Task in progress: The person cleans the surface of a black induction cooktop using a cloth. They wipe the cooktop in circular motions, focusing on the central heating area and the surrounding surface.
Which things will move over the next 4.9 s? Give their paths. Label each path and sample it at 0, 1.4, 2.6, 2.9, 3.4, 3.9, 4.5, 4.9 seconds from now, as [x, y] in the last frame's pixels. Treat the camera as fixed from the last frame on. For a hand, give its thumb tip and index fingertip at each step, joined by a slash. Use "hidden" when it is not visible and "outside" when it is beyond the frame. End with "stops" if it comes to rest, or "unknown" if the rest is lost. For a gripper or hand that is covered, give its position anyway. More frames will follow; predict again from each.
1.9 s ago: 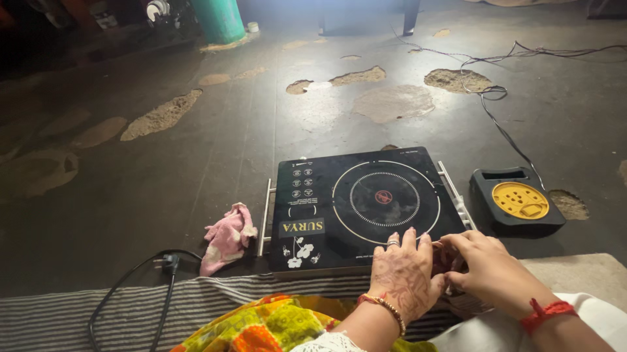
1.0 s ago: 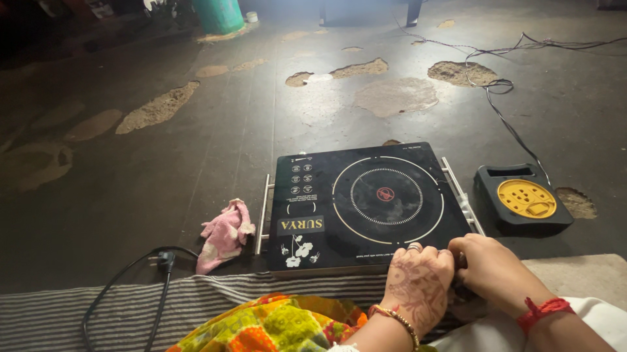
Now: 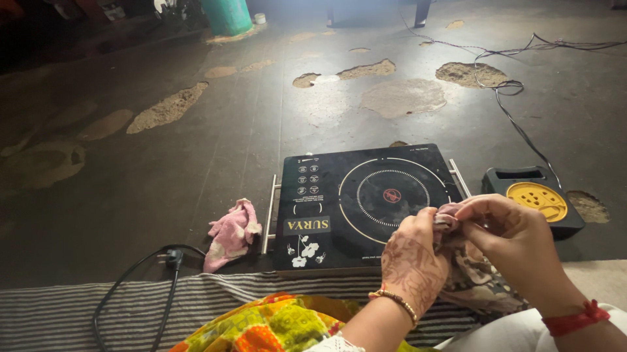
pink and dark patterned cloth: [466, 256] [449, 203] [447, 211] [446, 213] [442, 216] [382, 217] [394, 215] [394, 217]
left hand: [438, 248]/[434, 211] [422, 200]/[420, 182] [414, 242]/[411, 218] [371, 248]/[370, 229] [369, 280]/[352, 238] [371, 285]/[353, 244] stops
right hand: [461, 225]/[456, 215] [485, 207]/[495, 199] [465, 208]/[465, 186] [465, 207]/[465, 187] [456, 213]/[457, 196] [397, 228]/[392, 202] [382, 238]/[376, 212] [383, 248]/[371, 220]

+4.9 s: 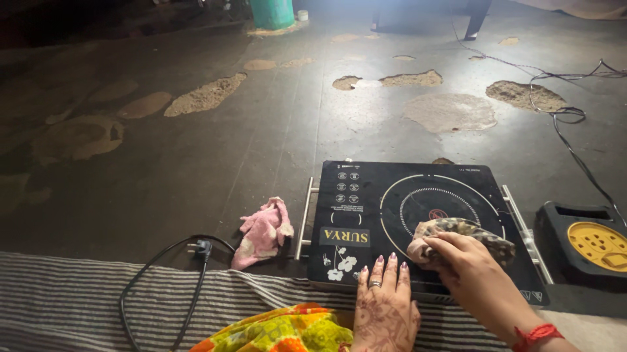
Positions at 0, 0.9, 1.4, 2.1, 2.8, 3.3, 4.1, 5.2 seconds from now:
pink and dark patterned cloth: [455, 237] [454, 232] [455, 221] [456, 230] [452, 229] [451, 228] [455, 230] [452, 223]
left hand: [414, 305]/[401, 262] [412, 307]/[400, 263] [412, 309]/[401, 263] [410, 306]/[400, 263] [410, 308]/[401, 266] [338, 276]/[323, 246] [273, 277]/[253, 259] [409, 303]/[398, 272]
right hand: [439, 268]/[428, 236] [443, 263]/[427, 235] [450, 245]/[436, 223] [446, 260]/[428, 235] [442, 255]/[423, 234] [440, 251]/[428, 233] [440, 258]/[423, 231] [452, 248]/[444, 223]

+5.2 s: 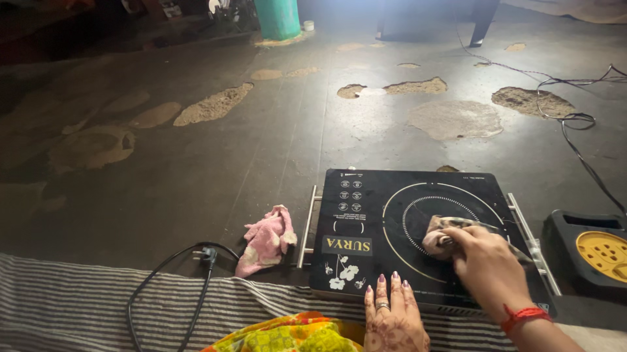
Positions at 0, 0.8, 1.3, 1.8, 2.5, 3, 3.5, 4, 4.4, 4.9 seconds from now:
pink and dark patterned cloth: [457, 232] [441, 246] [435, 232] [457, 234] [426, 243] [413, 241] [448, 231] [408, 248] [426, 233] [447, 228]
right hand: [457, 258]/[448, 231] [419, 268]/[411, 248] [435, 247]/[433, 229] [459, 253]/[451, 235] [416, 271]/[411, 248] [420, 267]/[400, 244] [451, 252]/[444, 238] [417, 277]/[398, 257] [432, 258]/[419, 237] [449, 252]/[442, 238]

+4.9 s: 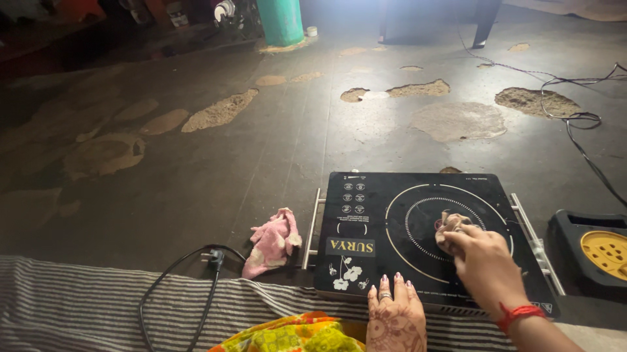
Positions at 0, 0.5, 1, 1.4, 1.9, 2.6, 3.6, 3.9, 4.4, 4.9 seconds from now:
pink and dark patterned cloth: [452, 229] [416, 244] [455, 228] [465, 226] [414, 241] [470, 229] [436, 231] [464, 228] [415, 243] [439, 232]
right hand: [454, 253]/[447, 238] [424, 272]/[407, 251] [459, 252]/[452, 233] [467, 249]/[462, 229] [424, 270]/[403, 248] [472, 251]/[467, 230] [439, 251]/[430, 239] [464, 246]/[459, 230] [423, 272]/[405, 249] [441, 253]/[434, 238]

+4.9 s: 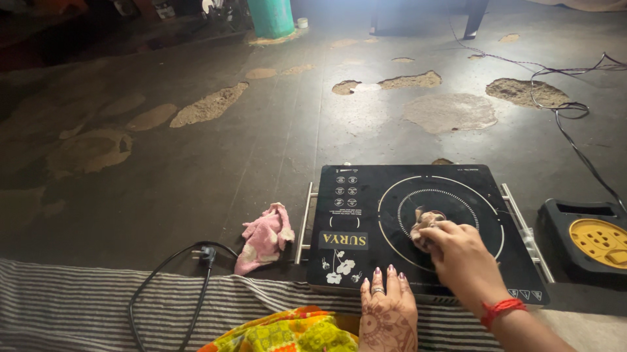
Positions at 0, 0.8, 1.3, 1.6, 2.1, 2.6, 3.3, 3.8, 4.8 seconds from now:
pink and dark patterned cloth: [427, 226] [428, 224] [428, 225] [461, 220] [404, 237] [448, 223] [413, 233] [454, 220] [419, 228]
right hand: [430, 246]/[423, 232] [429, 247]/[422, 236] [431, 245]/[425, 229] [461, 235]/[458, 221] [410, 260]/[395, 242] [449, 242]/[444, 226] [418, 253]/[405, 240] [457, 241]/[453, 224] [424, 249]/[416, 235]

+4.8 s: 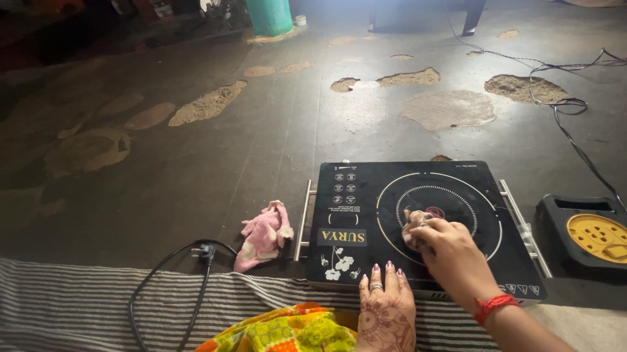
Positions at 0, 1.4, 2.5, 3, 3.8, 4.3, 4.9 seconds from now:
pink and dark patterned cloth: [417, 225] [418, 227] [416, 232] [452, 222] [427, 227] [462, 219] [418, 229]
right hand: [422, 246]/[414, 232] [423, 246]/[415, 233] [420, 250]/[414, 238] [451, 242]/[448, 226] [429, 248]/[422, 229] [463, 239]/[462, 221] [424, 248]/[413, 237]

